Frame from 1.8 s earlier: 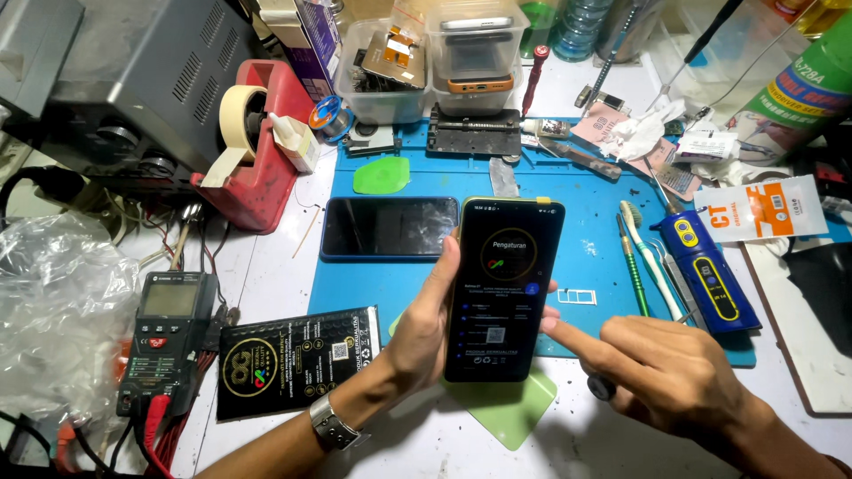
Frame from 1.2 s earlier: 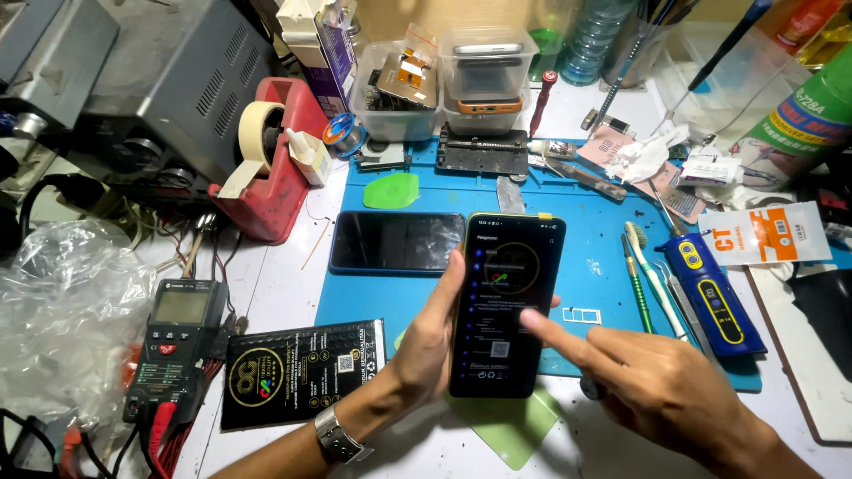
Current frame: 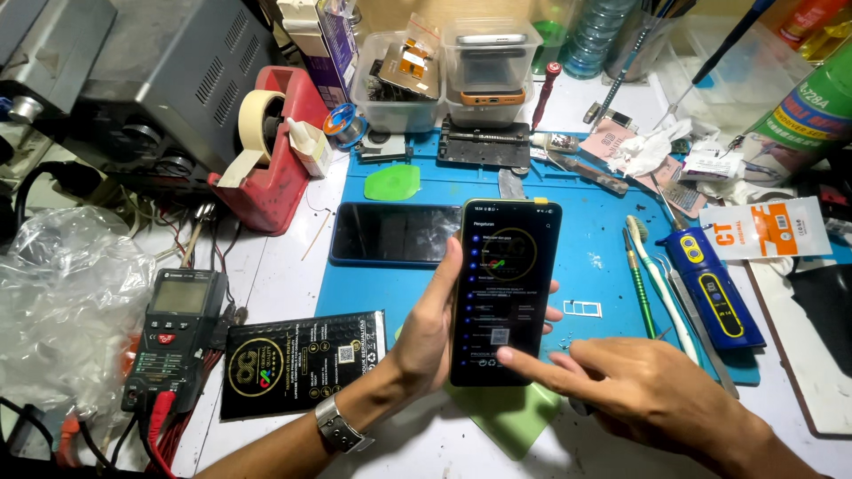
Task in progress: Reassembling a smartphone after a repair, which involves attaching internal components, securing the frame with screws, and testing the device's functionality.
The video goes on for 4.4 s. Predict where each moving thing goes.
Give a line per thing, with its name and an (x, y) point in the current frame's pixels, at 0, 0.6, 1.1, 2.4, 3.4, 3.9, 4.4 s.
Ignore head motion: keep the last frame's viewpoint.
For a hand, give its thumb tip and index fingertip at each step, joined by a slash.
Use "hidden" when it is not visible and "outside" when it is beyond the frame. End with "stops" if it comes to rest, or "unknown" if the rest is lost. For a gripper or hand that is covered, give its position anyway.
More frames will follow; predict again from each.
green smartphone without back cover: (505, 293) (502, 291) (499, 289) (503, 290) (527, 314) stops
silver precision screwdriver: hidden (585, 396) (594, 381) (606, 401) (627, 369) (627, 375) (632, 381)
left hand: (450, 239)/(545, 257) (446, 238)/(542, 256) (447, 240)/(541, 261) (448, 240)/(540, 250) (480, 258)/(561, 270) (482, 258)/(552, 254) (480, 258)/(556, 259)
right hand: (583, 370)/(514, 355) (588, 360)/(521, 345) (600, 348)/(554, 302) (610, 352)/(554, 324) (646, 360)/(592, 287) (641, 343)/(577, 297) (629, 345)/(583, 300)

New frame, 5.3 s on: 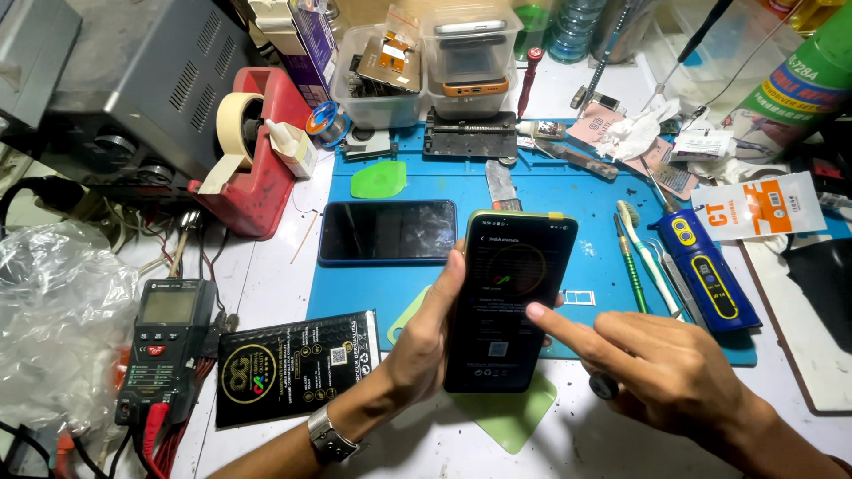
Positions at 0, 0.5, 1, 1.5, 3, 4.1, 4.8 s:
green smartphone without back cover: (509, 303) (508, 303) (513, 306) (492, 292) (499, 295) (498, 297) (479, 289)
silver precision screwdriver: (604, 385) (611, 387) (616, 414) (638, 344) (637, 342) (635, 344) (651, 292)
left hand: (458, 254)/(523, 248) (455, 252)/(530, 250) (458, 254)/(552, 268) (434, 240)/(536, 257) (441, 248)/(540, 258) (439, 245)/(541, 264) (429, 236)/(520, 264)
right hand: (602, 337)/(541, 314) (605, 337)/(549, 314) (581, 352)/(544, 342) (563, 403)/(517, 390) (556, 389)/(510, 387) (562, 409)/(516, 393) (650, 315)/(622, 283)

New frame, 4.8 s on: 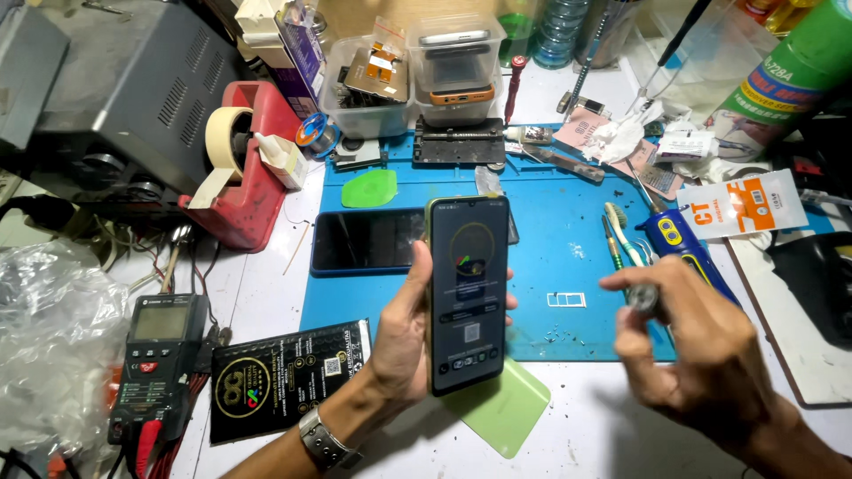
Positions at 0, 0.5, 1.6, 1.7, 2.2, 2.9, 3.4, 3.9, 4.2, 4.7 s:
green smartphone without back cover: (469, 294) (472, 293) (502, 336) (504, 337) (502, 338) (500, 338) (518, 364) (527, 386) (527, 392) (530, 398)
silver precision screwdriver: (636, 293) (630, 270) (644, 260) (636, 265) (628, 278) (622, 293) (664, 292) (643, 323) (640, 332) (638, 325)
left hand: (416, 244)/(508, 268) (466, 263)/(472, 239) (499, 293)/(486, 237) (521, 314)/(516, 259) (530, 328)/(524, 325) (528, 325)/(517, 331) (539, 351)/(516, 252) (547, 372)/(559, 308) (549, 374)/(562, 312) (552, 378)/(565, 314)
right hand: (636, 315)/(608, 284) (626, 278)/(630, 266) (681, 251)/(676, 241) (670, 256)/(666, 245) (659, 270)/(658, 261) (646, 297)/(652, 285) (678, 303)/(782, 282) (660, 330)/(683, 337) (614, 347)/(734, 361) (647, 346)/(720, 330)

